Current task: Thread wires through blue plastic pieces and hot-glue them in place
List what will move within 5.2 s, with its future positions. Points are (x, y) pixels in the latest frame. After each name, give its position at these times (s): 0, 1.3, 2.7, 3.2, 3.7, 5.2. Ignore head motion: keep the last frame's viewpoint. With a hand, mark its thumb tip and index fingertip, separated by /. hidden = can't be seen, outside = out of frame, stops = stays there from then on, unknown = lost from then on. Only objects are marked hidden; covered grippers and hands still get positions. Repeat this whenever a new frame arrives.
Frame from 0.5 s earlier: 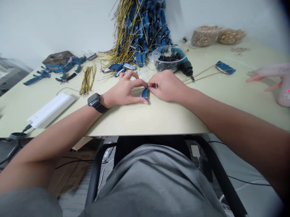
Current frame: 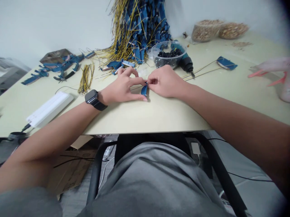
blue plastic piece with wires: (145, 90) (143, 91) (145, 94) (149, 88) (140, 88) (134, 91)
left hand: (149, 103)/(145, 88) (146, 105)/(147, 85) (151, 108)/(147, 87) (149, 84)/(143, 81) (134, 92)/(149, 89) (121, 106)/(147, 88)
right hand: (150, 86)/(150, 90) (150, 88)/(151, 88) (146, 90)/(155, 92) (151, 87)/(154, 90) (140, 86)/(144, 90) unknown

